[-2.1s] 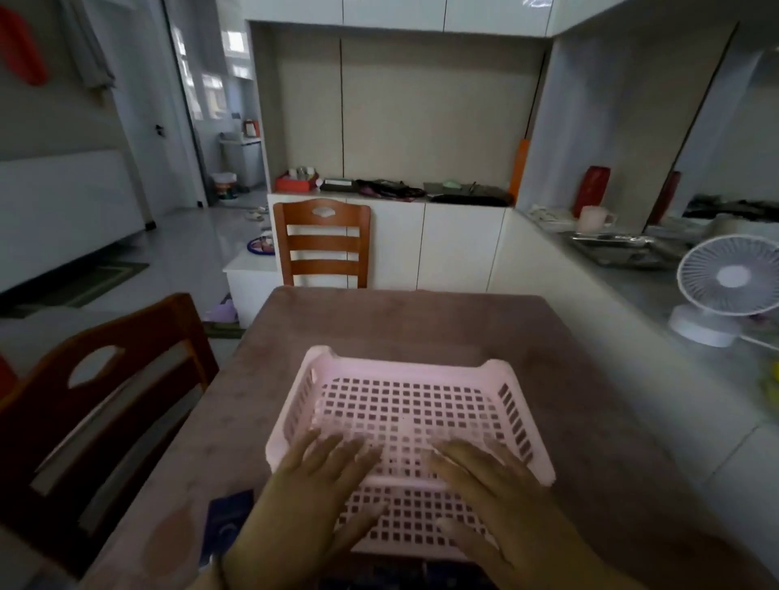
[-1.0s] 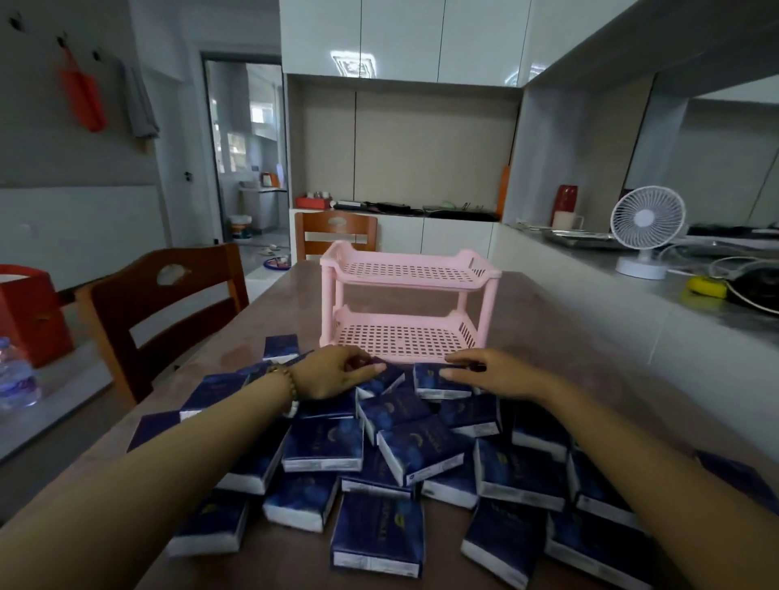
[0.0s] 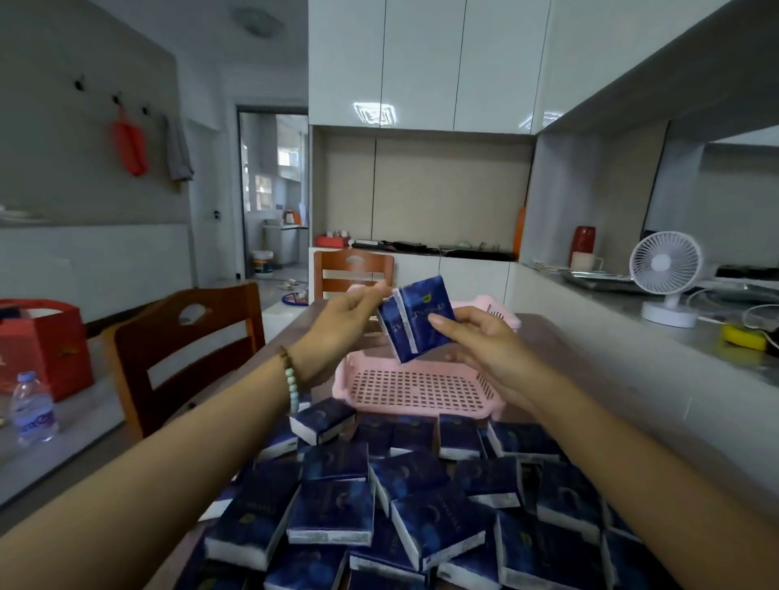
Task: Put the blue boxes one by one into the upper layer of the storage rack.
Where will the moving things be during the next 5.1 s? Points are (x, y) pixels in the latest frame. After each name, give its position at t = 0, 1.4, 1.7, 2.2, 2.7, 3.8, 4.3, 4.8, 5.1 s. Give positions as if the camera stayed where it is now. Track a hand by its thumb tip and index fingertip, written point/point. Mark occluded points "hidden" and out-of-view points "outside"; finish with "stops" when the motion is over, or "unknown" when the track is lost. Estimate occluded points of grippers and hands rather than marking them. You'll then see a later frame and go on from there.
blue tissue pack: (393, 326) (380, 276) (380, 276) (382, 286) stops
blue tissue pack: (424, 314) (375, 292) (375, 293) (374, 310) (374, 310) (374, 310) (374, 310) (374, 310) (372, 317)
blue tissue pack: (323, 421) (323, 421) (323, 421) (323, 421) (323, 421) (326, 394) (345, 331) (400, 264) (406, 278)
blue tissue pack: (374, 437) (374, 437) (374, 437) (374, 437) (374, 437) (375, 432) (373, 334) (410, 285) (418, 295)
left hand: (390, 283)/(403, 299) (372, 291)/(375, 273) (370, 290)/(372, 271) (346, 275)/(338, 258) (328, 409)/(324, 407) (320, 394)/(327, 379) (342, 291)/(359, 298) (376, 253)/(381, 260) (383, 298)/(384, 306)
right hand: (429, 320)/(430, 318) (378, 301)/(374, 279) (377, 300)/(377, 277) (388, 278)/(391, 249) (366, 417)/(363, 401) (375, 449)/(383, 423) (376, 328)/(376, 313) (409, 280)/(406, 263) (417, 292)/(415, 278)

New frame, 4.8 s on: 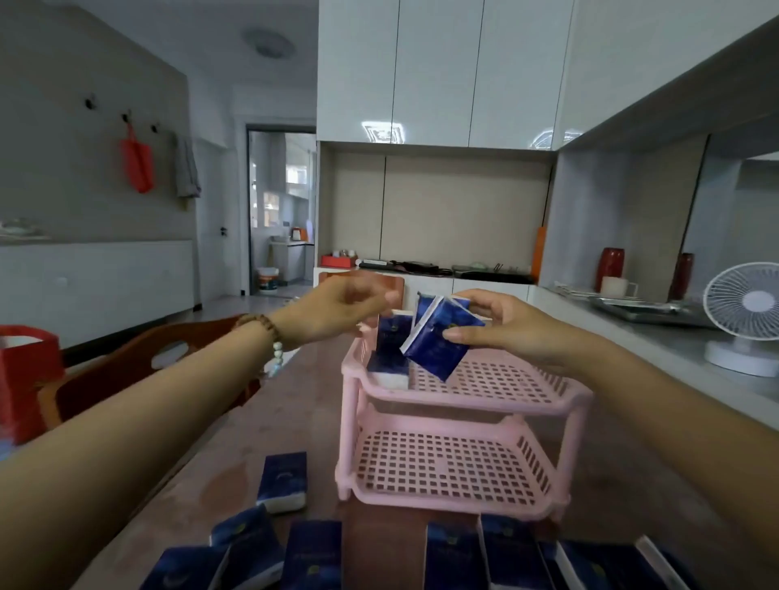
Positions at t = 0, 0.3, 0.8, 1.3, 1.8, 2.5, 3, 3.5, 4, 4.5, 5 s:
blue tissue pack: (394, 335) (394, 335) (394, 335) (394, 335) (396, 315) (396, 314) (397, 314) (397, 314) (397, 314) (397, 314) hidden
blue tissue pack: (388, 371) (388, 373) (393, 344) (395, 342) (395, 344) (394, 344) (396, 344) (396, 344) (396, 344) (396, 344) hidden
blue tissue pack: (454, 557) (454, 557) (454, 557) (454, 557) (454, 557) (454, 557) (454, 557) (454, 557) (446, 540) (443, 518) (413, 347)
blue tissue pack: (514, 553) (514, 553) (514, 553) (514, 553) (514, 553) (514, 553) (514, 553) (514, 553) (503, 544) (506, 541) (482, 348)
left hand: (397, 296)/(402, 302) (403, 352)/(404, 360) (400, 321)/(398, 322) (406, 309)/(407, 305) (402, 331)/(402, 298) (395, 334)/(392, 301) (397, 321)/(391, 284) (451, 501)/(461, 480) (464, 584)/(455, 558) (459, 523)/(453, 492) (423, 333)/(425, 307)
right hand: (441, 334)/(436, 307) (449, 344)/(443, 322) (452, 333)/(449, 307) (432, 341)/(431, 316) (428, 344)/(424, 316) (430, 343)/(426, 317) (440, 316)/(432, 286) (510, 525)/(480, 495) (512, 573)/(494, 518) (500, 550)/(495, 496) (482, 335)/(474, 308)

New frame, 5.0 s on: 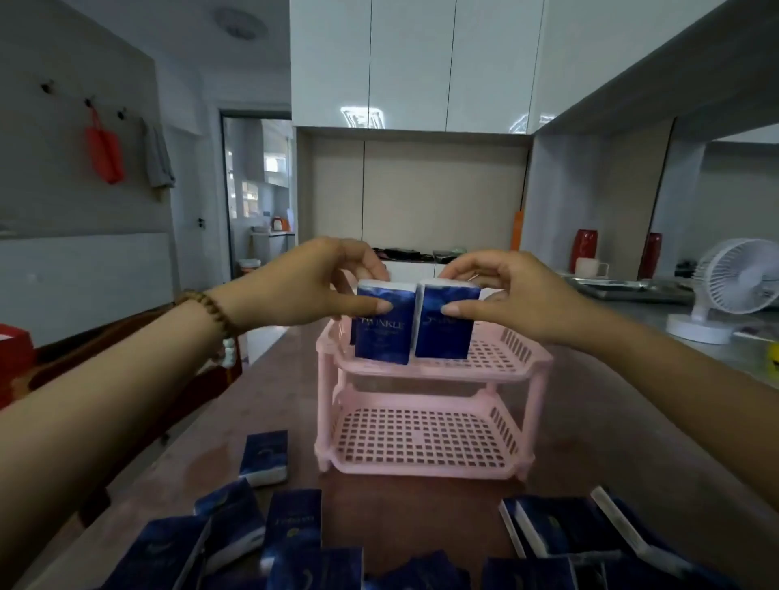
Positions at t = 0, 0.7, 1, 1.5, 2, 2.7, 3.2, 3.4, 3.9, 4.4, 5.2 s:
blue tissue pack: (446, 320) (414, 327) (412, 328) (412, 327) (397, 334) (397, 334) (397, 334) (397, 334) (397, 334) (397, 334) hidden
blue tissue pack: (231, 521) (231, 521) (231, 521) (231, 521) (231, 521) (231, 521) (244, 514) (255, 500) (327, 340) (374, 318) (372, 333)
blue tissue pack: (293, 523) (293, 523) (293, 523) (293, 523) (293, 523) (293, 523) (312, 497) (335, 459) (427, 313) (444, 320) (419, 334)
left hand: (388, 306)/(390, 282) (368, 301)/(371, 295) (372, 305)/(377, 297) (369, 311)/(372, 292) (343, 309)/(345, 293) (253, 502)/(243, 470) (249, 529)/(248, 483) (254, 493)/(258, 474) (319, 324)/(329, 309) (370, 304)/(368, 289) (374, 339)/(379, 307)
right hand: (444, 306)/(436, 281) (413, 313)/(410, 296) (410, 313)/(405, 296) (413, 315)/(412, 293) (396, 313)/(392, 283) (288, 523)/(294, 504) (289, 537)/(294, 500) (311, 491)/(303, 474) (428, 329)/(430, 316) (445, 306)/(444, 294) (401, 345)/(391, 327)

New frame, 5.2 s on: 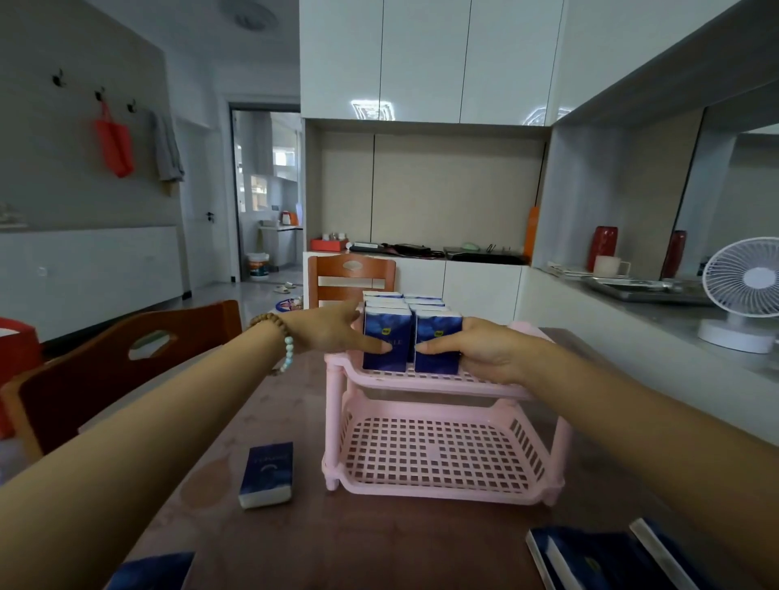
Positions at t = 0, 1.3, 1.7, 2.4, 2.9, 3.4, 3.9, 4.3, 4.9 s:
blue tissue pack: outside outside outside (340, 488) (379, 329) (383, 343) (383, 345) (383, 346) (383, 353)
blue tissue pack: outside outside outside (458, 526) (465, 336) (437, 346) (431, 348) (431, 347) (433, 354)
left hand: (389, 347)/(393, 312) outside/(389, 553) outside (324, 532)/(341, 480) (377, 319)/(368, 293) (380, 328)/(381, 311) (378, 330)/(372, 302) (379, 326)/(370, 295) outside/(381, 559)
right hand: (418, 354)/(407, 334) outside/(407, 560) outside (442, 527)/(419, 501) (466, 326)/(465, 297) (435, 337)/(436, 309) (428, 343)/(435, 309) (434, 339)/(441, 302) outside/(432, 579)

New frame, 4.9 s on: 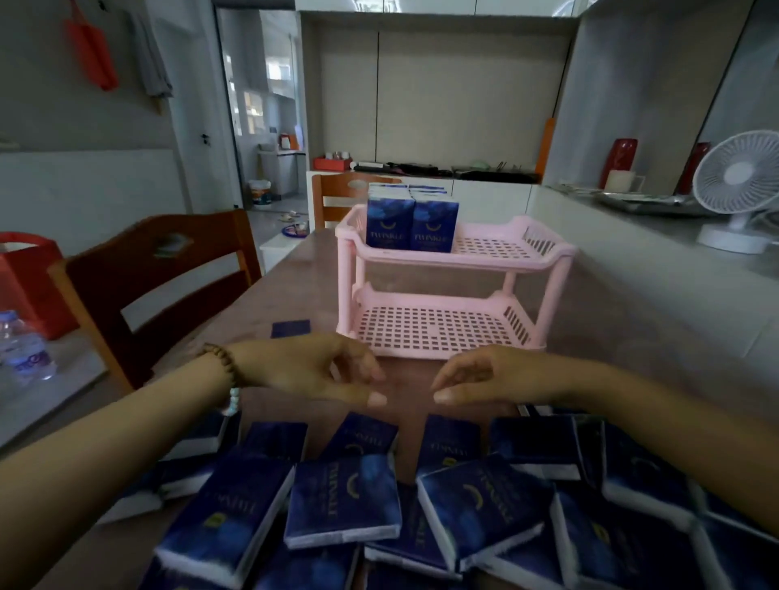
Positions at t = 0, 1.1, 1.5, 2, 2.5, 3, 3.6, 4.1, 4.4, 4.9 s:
blue tissue pack: (362, 438) (367, 411) (385, 370) (401, 200) (389, 221) (390, 230) stops
blue tissue pack: (449, 443) (441, 424) (438, 375) (457, 206) (435, 228) (437, 237) (436, 243) (438, 243) (436, 236) (434, 236)
left hand: (382, 399)/(387, 385) (377, 421)/(382, 388) (381, 353)/(387, 345) (398, 176)/(404, 161) (385, 202)/(389, 188) (407, 177)/(387, 178) (405, 151)/(399, 164) (406, 162)/(404, 175) (405, 154)/(408, 162) (407, 182)/(403, 188)
right hand: (439, 401)/(428, 397) (427, 433)/(422, 398) (433, 369)/(430, 331) (462, 179)/(461, 152) (438, 207)/(437, 190) (434, 165)/(421, 188) (424, 156)/(439, 176) (428, 161)/(413, 186) (426, 150)/(412, 182) (417, 171)/(412, 187)

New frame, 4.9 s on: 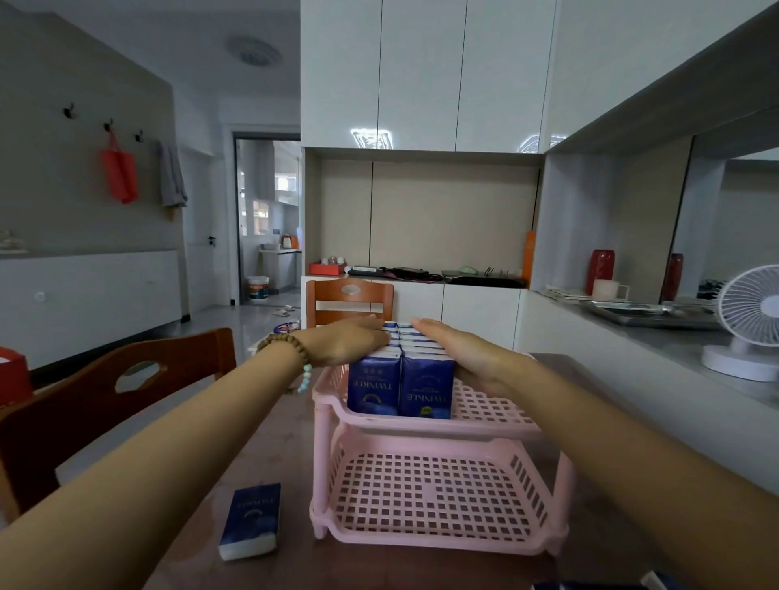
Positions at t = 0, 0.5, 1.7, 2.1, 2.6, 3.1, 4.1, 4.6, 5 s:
blue tissue pack: outside outside outside (625, 488) (527, 326) (469, 347) (453, 356) (464, 359) (464, 359)
blue tissue pack: outside outside outside (726, 519) (588, 334) (510, 349) (495, 356) stops
left hand: (394, 331)/(390, 332) (459, 343)/(466, 313) outside/(634, 582) (622, 467)/(615, 436) (525, 309)/(528, 294) (469, 337)/(471, 327) (466, 341)/(458, 335) (509, 325)/(506, 295) (619, 510)/(607, 496)
right hand: (404, 320)/(400, 330) (497, 321)/(469, 302) outside/(702, 575) (712, 494)/(711, 459) (576, 316)/(570, 294) (507, 337)/(504, 325) (488, 353)/(483, 327) (536, 339)/(529, 305) (651, 479)/(606, 439)

